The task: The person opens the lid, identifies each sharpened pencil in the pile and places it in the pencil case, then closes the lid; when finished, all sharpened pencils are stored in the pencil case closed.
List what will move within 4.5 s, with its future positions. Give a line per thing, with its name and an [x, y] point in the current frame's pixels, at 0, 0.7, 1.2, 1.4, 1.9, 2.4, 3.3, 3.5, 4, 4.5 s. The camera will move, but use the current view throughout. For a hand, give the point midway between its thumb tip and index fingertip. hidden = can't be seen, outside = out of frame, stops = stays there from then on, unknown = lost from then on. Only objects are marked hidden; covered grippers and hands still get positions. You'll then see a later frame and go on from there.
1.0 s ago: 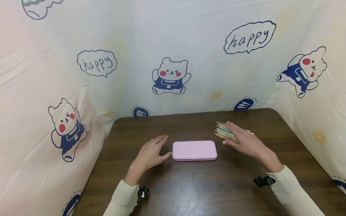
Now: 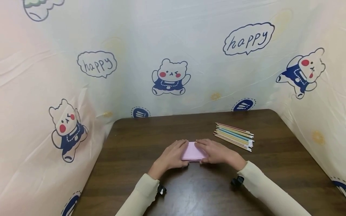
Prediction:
pink pencil case: [194, 151] [194, 151] [194, 151] [194, 150] [193, 150] [193, 151] [193, 146] [193, 146] [193, 143] [193, 143]
left hand: [183, 152] [184, 151] [184, 151] [184, 151] [180, 149] [172, 147] [172, 150] [172, 150] [173, 148] [173, 147]
right hand: [193, 153] [192, 153] [192, 154] [192, 153] [192, 149] [194, 141] [202, 128] [203, 128] [207, 124] [223, 127]

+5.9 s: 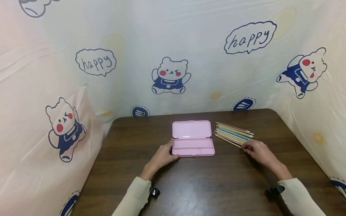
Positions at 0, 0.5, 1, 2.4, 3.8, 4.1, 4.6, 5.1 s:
pale pink pencil: [232, 142] [232, 143] [230, 142] [196, 134] [193, 147] stops
right hand: [239, 150] [237, 149] [236, 147] [206, 135] [198, 146] [204, 138] [225, 132] [238, 136]

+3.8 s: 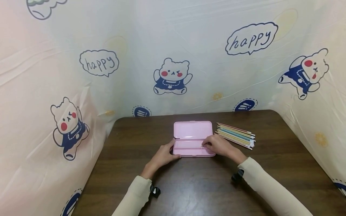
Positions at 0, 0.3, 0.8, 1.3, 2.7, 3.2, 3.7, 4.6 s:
yellow pencil: hidden hidden hidden hidden [234, 139] [234, 138] [234, 136] [230, 129]
right hand: [199, 146] [205, 139] [226, 132] [239, 137] [244, 144] [245, 143] [245, 142] [240, 132]

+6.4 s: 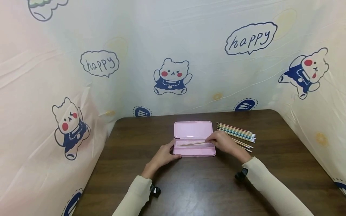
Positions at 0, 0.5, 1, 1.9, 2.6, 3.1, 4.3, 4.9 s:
teal blue pencil: [236, 134] [236, 134] [236, 134] [236, 134] [236, 134] [236, 134] [236, 132] [231, 129]
right hand: [203, 142] [202, 146] [204, 142] [236, 132] [244, 137] [243, 139] [244, 137] [241, 133]

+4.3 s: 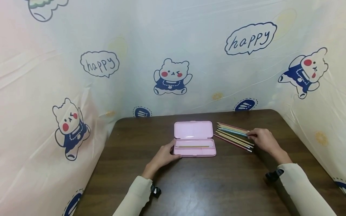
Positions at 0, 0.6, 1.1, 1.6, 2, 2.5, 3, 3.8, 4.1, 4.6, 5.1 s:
teal blue pencil: [236, 132] [231, 129] [219, 129] [205, 132] [199, 135] [195, 141] [195, 145] stops
right hand: [244, 137] [241, 133] [230, 132] [217, 132] [209, 135] [202, 141] [199, 144] [205, 138] [215, 131] [232, 128] [241, 130]

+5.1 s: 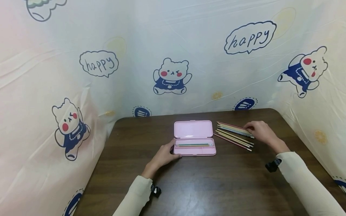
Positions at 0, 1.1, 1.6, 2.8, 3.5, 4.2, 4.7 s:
teal blue pencil: [236, 131] [236, 132] [236, 132] [230, 125] [211, 125] [198, 133] [195, 140]
right hand: [241, 130] [244, 136] [246, 136] [239, 127] [221, 126] [206, 132] [201, 139]

